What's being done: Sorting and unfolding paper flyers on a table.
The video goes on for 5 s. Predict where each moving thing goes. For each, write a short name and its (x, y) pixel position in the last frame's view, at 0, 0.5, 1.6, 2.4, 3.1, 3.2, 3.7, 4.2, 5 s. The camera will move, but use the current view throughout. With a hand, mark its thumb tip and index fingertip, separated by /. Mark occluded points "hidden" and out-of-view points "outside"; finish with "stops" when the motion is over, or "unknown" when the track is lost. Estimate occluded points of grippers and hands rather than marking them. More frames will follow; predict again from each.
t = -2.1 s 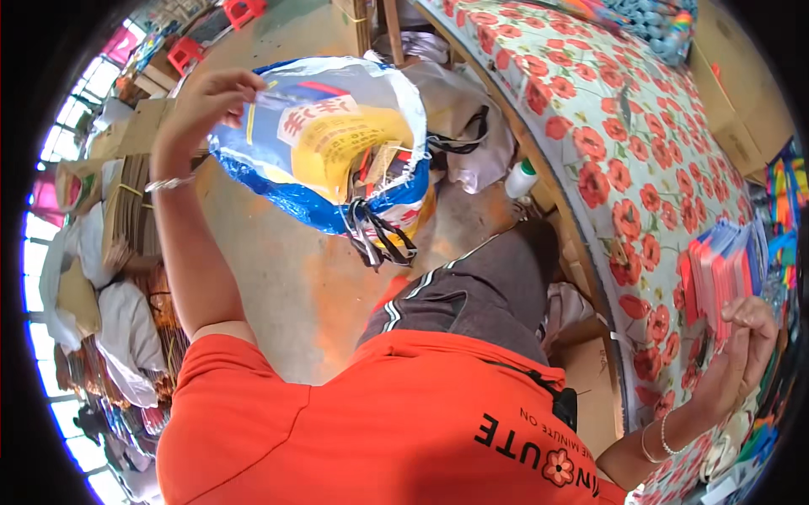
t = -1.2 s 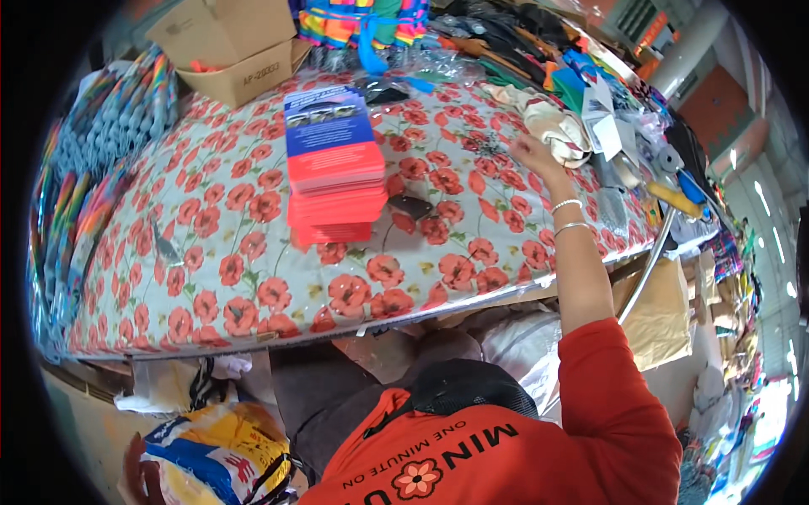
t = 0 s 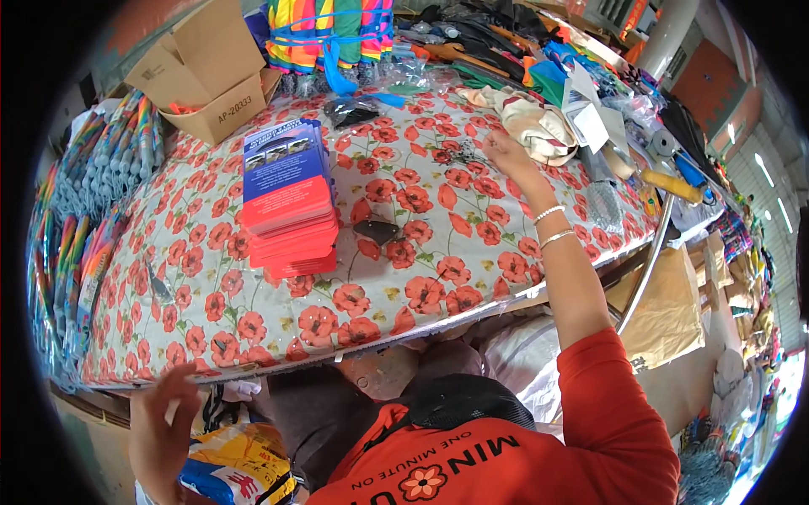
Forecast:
blue and red printed card: (284, 172) (297, 165) (259, 310) (257, 375) (260, 372) (267, 387) (290, 407) (258, 364) (272, 401)
small black string fastener: hidden hidden hidden hidden (227, 298) (235, 308) (234, 295) (245, 298) (245, 336)
left hand: (189, 407)/(187, 377) (256, 138)/(246, 150) (223, 281)/(201, 223) (210, 303)/(221, 293) (217, 310)/(229, 291) (233, 329)/(245, 312) (231, 320)/(241, 303) (227, 320)/(220, 292) (226, 345)/(165, 268)
right hand: (483, 149)/(486, 154) (464, 132)/(466, 133) (270, 197)/(278, 190) (248, 313)/(258, 303) (247, 293)/(249, 266) (243, 299)/(243, 265) (239, 290)/(236, 270) (263, 295)/(265, 285) (259, 332)/(263, 309)

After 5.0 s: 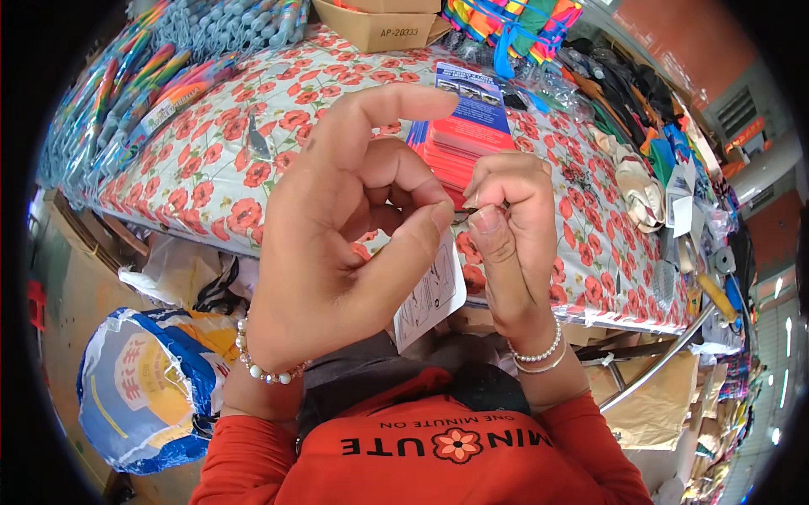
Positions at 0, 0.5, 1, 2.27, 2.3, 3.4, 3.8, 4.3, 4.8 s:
blue and red printed card: (430, 293) (461, 303) (461, 301) (165, 418) (165, 418) hidden hidden hidden hidden
blue and red printed card: (471, 107) (471, 107) (471, 107) (471, 107) (471, 107) (471, 107) (471, 107) (471, 107) (449, 111)
small black string fastener: (463, 212) (481, 225) hidden hidden hidden hidden hidden hidden hidden
left hand: (441, 209)/(423, 98) (465, 235)/(454, 150) (474, 218)/(463, 163) (120, 416)/(117, 406) (114, 414)/(109, 403) (232, 246)/(247, 210) (240, 259)/(252, 221) (285, 150)/(293, 138) (450, 68)/(429, 62)
right hand: (477, 218)/(476, 201) (484, 219)/(486, 214) (485, 223)/(482, 209) (543, 145)/(532, 137) (547, 141)/(536, 132) (591, 184)/(595, 182) (579, 168)/(582, 165) (576, 142)/(577, 138) (595, 157)/(597, 158)

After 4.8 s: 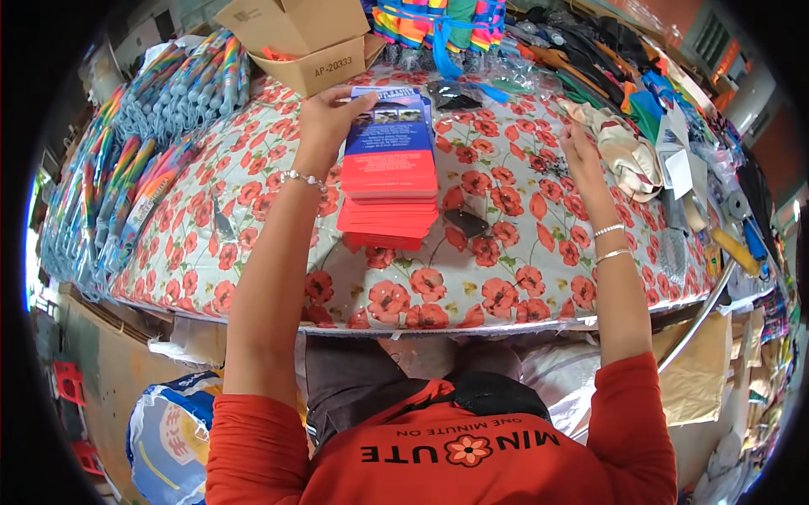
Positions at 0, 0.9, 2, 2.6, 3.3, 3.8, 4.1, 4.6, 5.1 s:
blue and red printed card: (388, 139) (382, 127) (306, 225) (307, 256) (293, 266) (314, 314) (322, 310) (311, 278) (322, 280)
small black string fastener: hidden hidden hidden hidden (231, 207) (233, 194) (242, 198) (245, 222) (245, 247)
left hand: (374, 97)/(358, 93) (341, 77)/(339, 78) (230, 216)/(215, 165) (230, 196)/(237, 166) (200, 212)/(222, 195) (214, 233)/(239, 217) (232, 236)/(252, 218) (196, 248)/(190, 220) (224, 261)/(186, 183)
right hand: (563, 138)/(566, 138) (550, 150)/(555, 150) (291, 129)/(293, 121) (263, 189)/(272, 174) (259, 204)/(267, 180) (239, 200)/(255, 167) (245, 202)/(256, 181) (264, 213)/(275, 196) (256, 246)/(267, 223)

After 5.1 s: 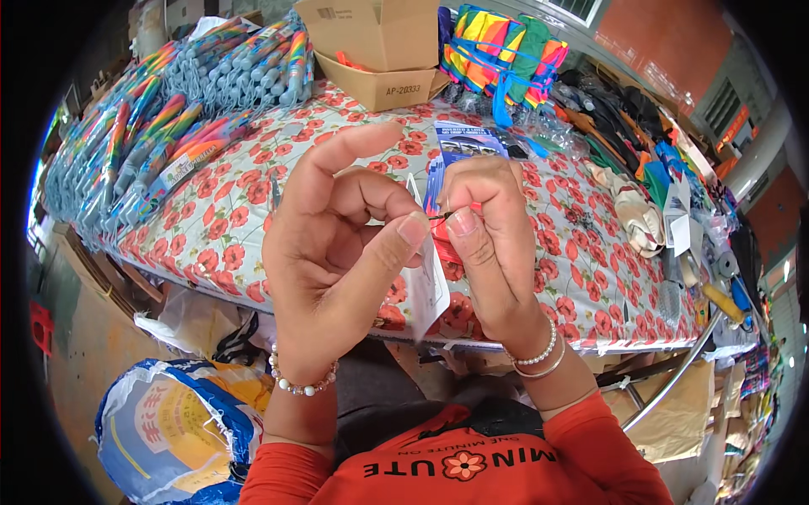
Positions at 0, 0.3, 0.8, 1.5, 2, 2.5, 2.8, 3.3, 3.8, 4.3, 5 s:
blue and red printed card: (427, 275) (435, 290) (458, 297) (127, 422) (202, 447) hidden hidden hidden hidden hidden hidden
blue and red printed card: (470, 149) (470, 149) (470, 149) (470, 149) (470, 149) (470, 149) (470, 149) (470, 149) (470, 149) (470, 149) (475, 166)
small black string fastener: (439, 217) (440, 223) (455, 220) hidden hidden hidden hidden hidden hidden hidden hidden
left hand: (416, 223)/(390, 137) (426, 228)/(383, 129) (447, 234)/(422, 136) (93, 448)/(89, 425) (137, 458)/(127, 443) (161, 408)/(152, 374) (196, 382)/(191, 348) (256, 342)/(262, 308) (392, 222)/(411, 203) (335, 247)/(351, 225) (443, 127)/(431, 127)
right hand: (455, 219)/(448, 205) (453, 220)/(452, 214) (457, 228)/(458, 218) (503, 185)/(492, 185) (503, 176)/(483, 165) (585, 140)/(577, 143) (588, 214)/(590, 211) (584, 209)/(586, 201) (574, 214)/(577, 212) (578, 203)/(580, 203) (569, 171)/(569, 177)

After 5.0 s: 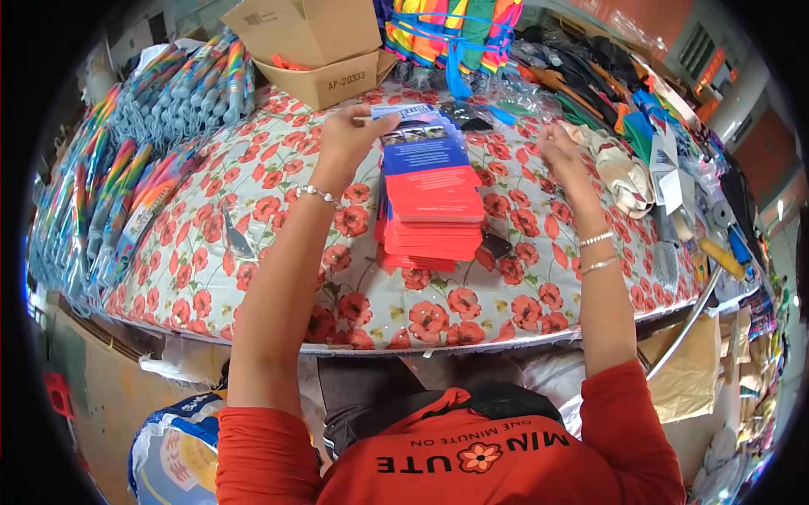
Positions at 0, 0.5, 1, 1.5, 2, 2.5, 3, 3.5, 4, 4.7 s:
blue and red printed card: (426, 158) (378, 121) (434, 294) (435, 290) (425, 322) (411, 295) (436, 320) (423, 308) (450, 321) (430, 299)
small black string fastener: hidden hidden hidden hidden hidden (426, 242) (437, 251) (449, 246) (456, 250) (439, 279)
left hand: (390, 116)/(378, 117) (332, 69)/(333, 55) (417, 259)/(391, 188) (391, 263)/(395, 186) (357, 249)/(369, 206) (393, 247)/(404, 215) (433, 272)/(445, 246) (448, 279)/(459, 258) (443, 273)/(444, 238) (427, 290)/(340, 162)
right hand: (542, 139)/(542, 146) (530, 151)/(535, 155) (481, 188)/(483, 176) (473, 226)/(470, 210) (434, 261)/(428, 249) (460, 256)/(460, 235) (449, 264)/(455, 240) (488, 245)/(461, 237) (498, 252)/(479, 237) (463, 263)/(452, 256)

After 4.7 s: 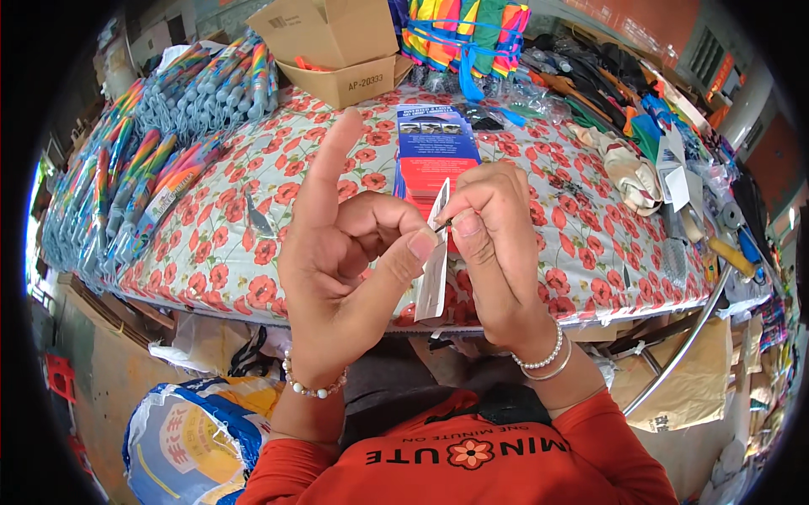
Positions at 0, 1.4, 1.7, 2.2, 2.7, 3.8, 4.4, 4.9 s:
blue and red printed card: (434, 259) (185, 405) (172, 439) hidden hidden hidden hidden hidden
left hand: (429, 233)/(358, 125) (112, 406)/(110, 376) (157, 470)/(157, 462) (129, 426)/(121, 411) (190, 337)/(194, 311) (337, 296)/(350, 266) (312, 322)/(319, 302) (303, 319)/(310, 300)
right hand: (463, 215)/(453, 212) (507, 154)/(491, 144) (480, 154)/(466, 150) (591, 123)/(581, 114) (593, 190)/(594, 189) (592, 171)/(596, 172) (578, 209)/(586, 206) (562, 196)/(568, 193)

